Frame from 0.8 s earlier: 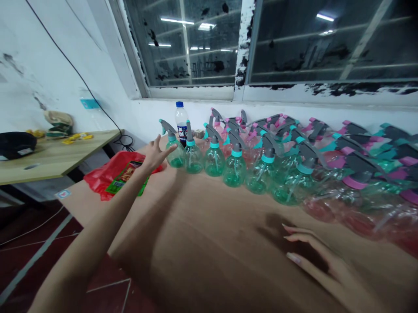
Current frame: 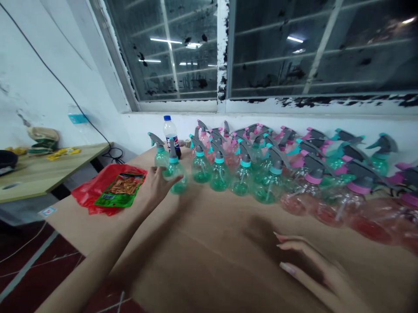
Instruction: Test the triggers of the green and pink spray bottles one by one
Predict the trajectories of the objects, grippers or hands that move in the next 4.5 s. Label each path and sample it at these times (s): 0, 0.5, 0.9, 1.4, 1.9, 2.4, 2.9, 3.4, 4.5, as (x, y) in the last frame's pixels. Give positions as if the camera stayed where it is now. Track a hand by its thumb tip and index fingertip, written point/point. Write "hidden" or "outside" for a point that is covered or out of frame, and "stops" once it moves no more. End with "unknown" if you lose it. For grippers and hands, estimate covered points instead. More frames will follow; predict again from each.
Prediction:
green spray bottle with grey head: (175, 174) (280, 234) (352, 250) (339, 232) (339, 237) (333, 237) (328, 235) (325, 233) (328, 230)
left hand: (182, 176)/(169, 172) (279, 253)/(267, 222) (347, 272)/(333, 232) (342, 257)/(321, 214) (335, 262)/(315, 218) (341, 270)/(319, 216) (346, 273)/(312, 215) (343, 268)/(310, 211) (333, 267)/(302, 212)
right hand: (285, 265)/(279, 249) (301, 257)/(304, 211) (356, 238)/(373, 197) (336, 213)/(346, 188) (338, 232)/(346, 187) (358, 268)/(355, 216) (337, 256)/(335, 224) (336, 249)/(327, 229) (323, 209)/(330, 191)

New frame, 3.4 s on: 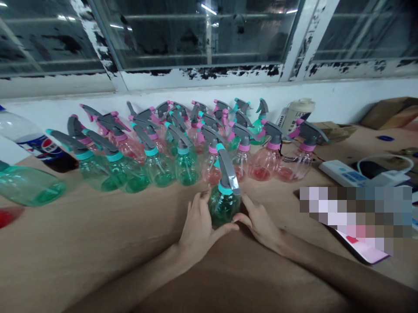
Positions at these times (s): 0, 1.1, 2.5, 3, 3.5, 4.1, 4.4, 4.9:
green spray bottle with grey head: (225, 203) (220, 203) (234, 211) (232, 210) (231, 212) (231, 216) stops
left hand: (237, 226)/(214, 188) (233, 228)/(210, 191) (206, 203)/(208, 195) stops
right hand: (231, 214)/(229, 196) (207, 190)/(214, 167) (222, 196)/(227, 195) (222, 197)/(221, 188) (221, 195)/(219, 186) (219, 198)/(217, 187) (219, 199)/(216, 185) (219, 201)/(217, 182)

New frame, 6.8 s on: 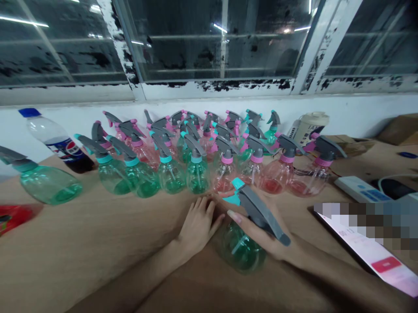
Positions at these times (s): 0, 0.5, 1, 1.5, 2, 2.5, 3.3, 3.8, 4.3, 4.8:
green spray bottle with grey head: (244, 239) (239, 238) (243, 228) (243, 230) (238, 239) (196, 258) (57, 197) (61, 190) (52, 189) (64, 183)
left hand: (221, 215)/(218, 210) (222, 215)/(220, 207) (219, 214)/(220, 205) (220, 215)/(224, 207) (253, 267)/(234, 215) (211, 284)/(198, 229) (81, 195)/(52, 187) (86, 186)/(53, 177) (91, 182)/(69, 176) (121, 171)/(95, 178)
right hand: (230, 216)/(227, 198) (231, 212)/(229, 196) (235, 209)/(231, 198) (234, 213)/(236, 206) (231, 218)/(235, 194) (222, 300)/(228, 196) (229, 256)/(225, 233) (221, 262)/(218, 250) (235, 265)/(228, 250) (258, 278)/(248, 261)

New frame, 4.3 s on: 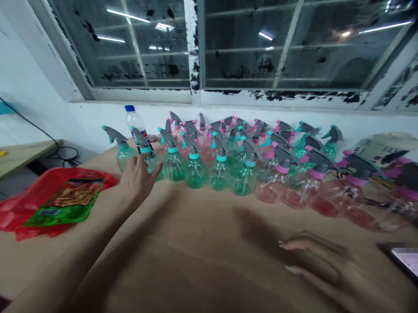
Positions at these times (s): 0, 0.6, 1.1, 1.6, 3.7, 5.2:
green spray bottle with grey head: (174, 162) (174, 162) (208, 193) (269, 247) (314, 241) (318, 242)
left hand: (164, 163)/(149, 155) (186, 158)/(163, 160) unknown
right hand: (298, 267)/(286, 252) (323, 290)/(308, 271) (313, 294)/(299, 279) (324, 302)/(315, 222) (313, 221)/(307, 215) (312, 214)/(315, 213)

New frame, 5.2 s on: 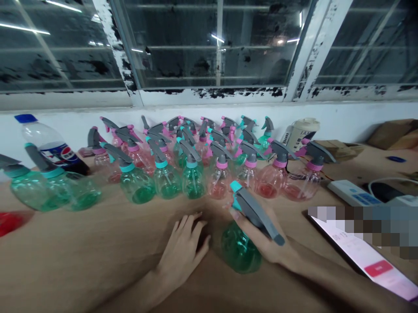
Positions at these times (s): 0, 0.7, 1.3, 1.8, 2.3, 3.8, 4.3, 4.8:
right hand: (234, 214)/(235, 214) (240, 220)/(240, 220) (233, 218)/(227, 205) (234, 219)/(229, 205) (234, 217)/(229, 206) (232, 222)/(223, 208) (233, 220)/(228, 215) (235, 223)/(232, 217)

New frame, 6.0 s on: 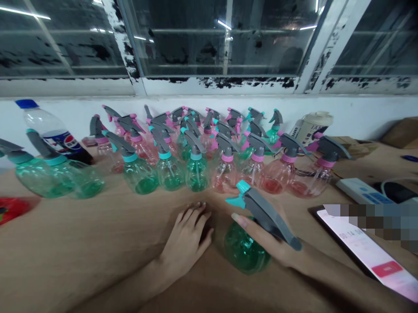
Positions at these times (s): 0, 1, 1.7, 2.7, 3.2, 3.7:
green spray bottle with grey head: (248, 241) (247, 240) (248, 240) (200, 275) (95, 243) (101, 188)
left hand: (208, 229)/(212, 215) (208, 229)/(211, 215) (208, 229)/(212, 215) (221, 296)/(210, 238) (90, 254)/(78, 234) (105, 190)/(85, 174)
right hand: (242, 220)/(240, 218) (238, 218)/(231, 200) (237, 219)/(233, 203) (178, 278)/(191, 209) (200, 273)/(203, 223) (219, 254)/(217, 239)

